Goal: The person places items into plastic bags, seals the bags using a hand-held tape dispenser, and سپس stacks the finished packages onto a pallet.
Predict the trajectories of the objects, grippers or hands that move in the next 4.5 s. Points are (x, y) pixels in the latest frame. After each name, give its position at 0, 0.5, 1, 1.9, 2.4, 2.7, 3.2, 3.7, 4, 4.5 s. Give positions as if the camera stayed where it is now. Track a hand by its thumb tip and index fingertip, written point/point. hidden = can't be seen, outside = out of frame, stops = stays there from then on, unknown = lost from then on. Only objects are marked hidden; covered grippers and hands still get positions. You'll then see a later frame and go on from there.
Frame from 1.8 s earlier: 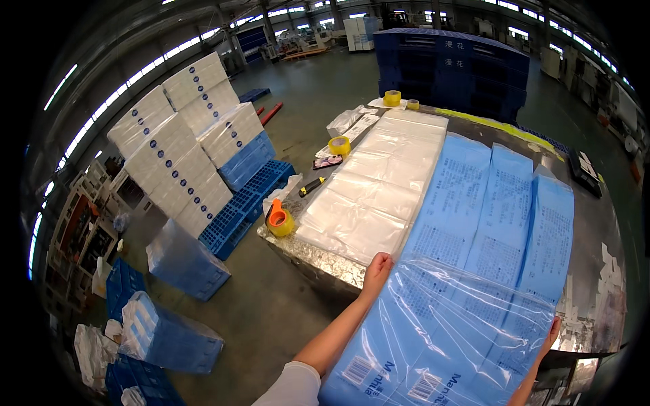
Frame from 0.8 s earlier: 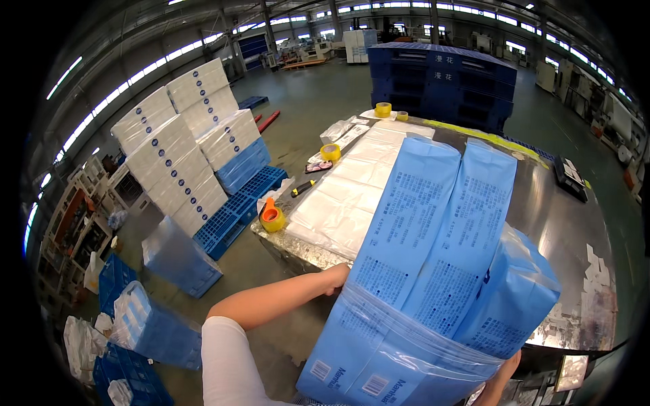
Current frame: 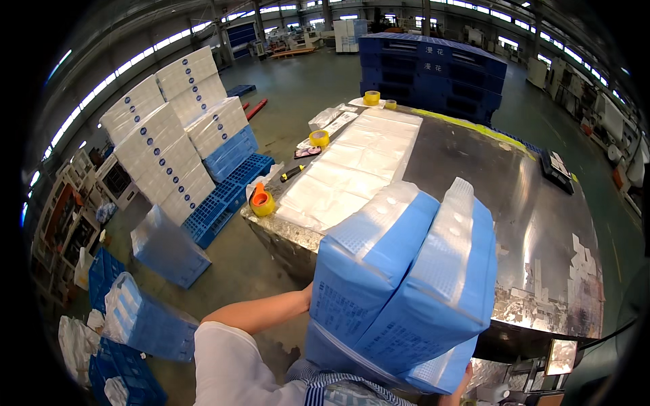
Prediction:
blue tissue packs in clear plastic bag: (401, 289) (385, 334) (368, 328) (370, 337) stops
left hand: (346, 288)/(349, 296) (327, 310)/(326, 317) (324, 299)/(317, 297) (309, 284)/(306, 283) (305, 287)/(306, 279) (307, 278)/(301, 276) (288, 299)/(281, 297) (273, 288)/(265, 287) (280, 290)/(278, 288) (317, 302)/(307, 303)
right hand: (461, 359)/(458, 353) (439, 367)/(439, 366) (411, 343)/(424, 340) (450, 343)/(457, 346) (453, 353)/(460, 348) (460, 345)/(465, 345) (451, 377)/(457, 377) (461, 377)/(462, 383) (495, 380)/(498, 384) (427, 355)/(440, 359)

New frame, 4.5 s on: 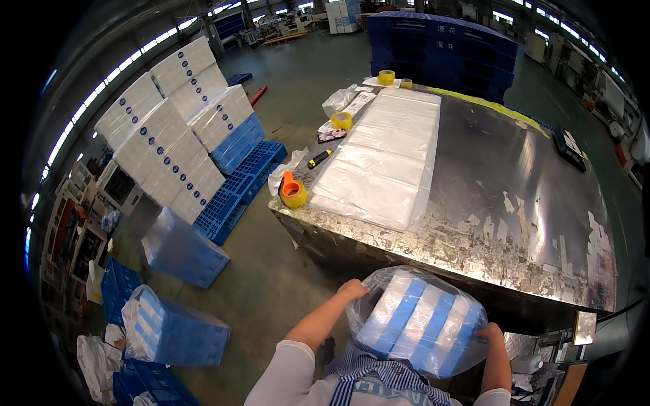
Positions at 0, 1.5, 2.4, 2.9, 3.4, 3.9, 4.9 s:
blue tissue packs in clear plastic bag: (418, 322) (409, 331) (238, 303) (204, 256) (194, 238) (190, 232) (203, 238)
left hand: (369, 291)/(358, 293) (352, 331)/(356, 334) (214, 331)/(219, 337) (190, 304)/(194, 309) (164, 286)/(167, 291) (156, 285)/(157, 287) (189, 262)/(187, 267)
right hand: (474, 334)/(486, 337) (473, 347)/(468, 340) (285, 284)/(297, 291) (224, 209)/(230, 207) (226, 175)/(227, 173) (228, 174)/(228, 174) (217, 204)/(218, 203)

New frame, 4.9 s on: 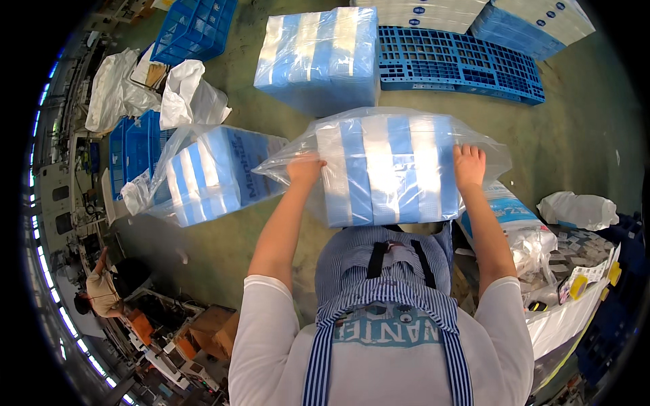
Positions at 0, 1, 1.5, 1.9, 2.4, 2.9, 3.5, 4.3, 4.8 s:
orange and blue tape dispenser: (506, 317) (506, 317) (506, 317) (506, 317) (506, 317) (507, 315) (380, 173) (390, 182) (385, 183)
left hand: (324, 163)/(314, 163) (362, 182)/(370, 173) (361, 198)/(364, 187) (365, 200)/(368, 189) (374, 209)/(379, 190) (363, 211)/(368, 192) (376, 221)/(376, 197) (365, 165)/(365, 152) (388, 152)/(389, 152)
right hand: (458, 157)/(459, 151) (358, 202)/(357, 181) (366, 187)/(356, 173) (396, 206)/(390, 185) (407, 186)/(415, 153) (501, 317)/(505, 329) (382, 206)/(391, 195) (390, 205)/(391, 186) (390, 209)/(389, 186)

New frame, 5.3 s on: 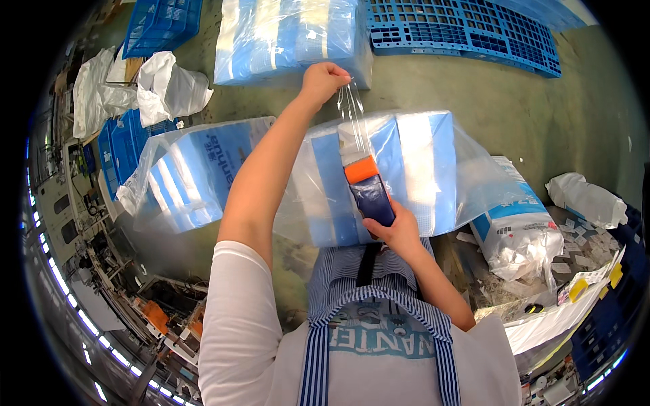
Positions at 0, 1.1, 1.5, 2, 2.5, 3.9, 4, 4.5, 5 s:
blue tissue packs in clear plastic bag: (378, 178) (375, 183) (373, 181) (379, 179) (371, 189) (358, 202) (362, 199) (372, 184) (370, 187)
orange and blue tape dispenser: (369, 189) (359, 222) (357, 213) (340, 206) (359, 205) (377, 188) (375, 192) (362, 209) (409, 177)
left hand: (348, 79)/(346, 78) (371, 179)/(366, 162) (362, 214)/(363, 200) (359, 136)/(348, 116) (354, 174)/(345, 156) (311, 200)/(310, 200) (299, 205)/(298, 205) (365, 190)/(356, 165) (361, 183)/(342, 154)
right hand: (365, 223)/(375, 208) (391, 189)/(386, 198) (400, 170)/(391, 180) (392, 150)/(389, 167) (404, 149)/(396, 168) (395, 119)/(398, 141) (389, 125)/(395, 147) (392, 140)/(396, 160) (427, 117)/(421, 135)

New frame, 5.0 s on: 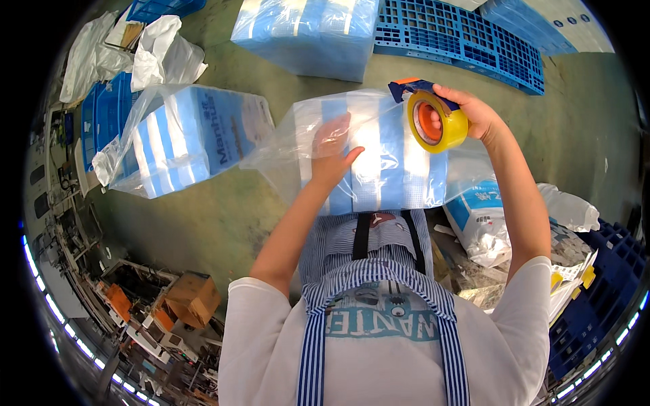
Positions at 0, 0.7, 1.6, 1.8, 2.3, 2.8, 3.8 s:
orange and blue tape dispenser: (432, 115) (387, 164) (388, 159) (388, 161) (388, 161) (381, 165) (366, 243)
left hand: (361, 149)/(347, 118) (340, 168)/(339, 151) (357, 133)/(363, 118) (357, 132)/(364, 114) (358, 128)/(355, 120) (352, 136)/(345, 135) (337, 155)/(337, 141)
right hand: (435, 87)/(427, 103) (384, 165)/(381, 173) (398, 148)/(387, 163) (398, 149)/(387, 164) (390, 153)/(384, 167) (381, 164)/(376, 173) (360, 250)/(363, 255)

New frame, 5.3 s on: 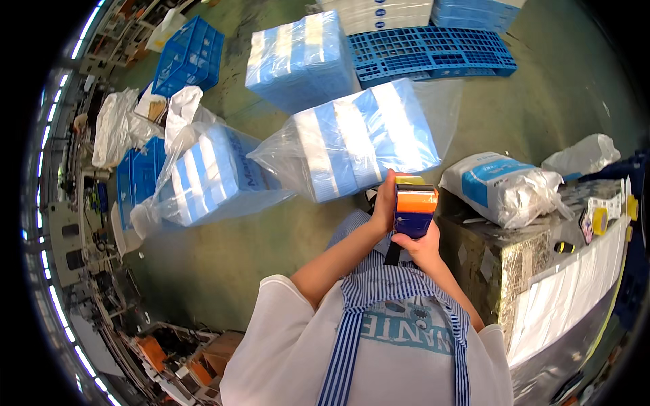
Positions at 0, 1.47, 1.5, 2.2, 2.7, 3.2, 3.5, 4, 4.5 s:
blue tissue packs in clear plastic bag: (364, 140) (349, 131) (349, 130) (358, 141) (346, 146) (346, 146) (347, 143) (345, 144) (369, 152)
orange and blue tape dispenser: (414, 208) (348, 195) (345, 196) (300, 160) (321, 159) (332, 137) (350, 136) (339, 132) (342, 129)
left hand: (386, 173)/(411, 180) (323, 162)/(322, 160) (324, 161)/(323, 158) (363, 149)/(354, 147) (289, 170)/(290, 170) (280, 159)/(283, 162) (314, 153)/(314, 159) (359, 166)/(356, 162) (462, 136)/(454, 126)
right hand: (390, 235)/(403, 211) (349, 180)/(345, 182) (349, 178)/(344, 180) (318, 163)/(318, 156) (337, 163)/(331, 158) (341, 141)/(347, 131) (358, 141)/(367, 128) (338, 138)/(350, 131) (332, 139)/(342, 136)

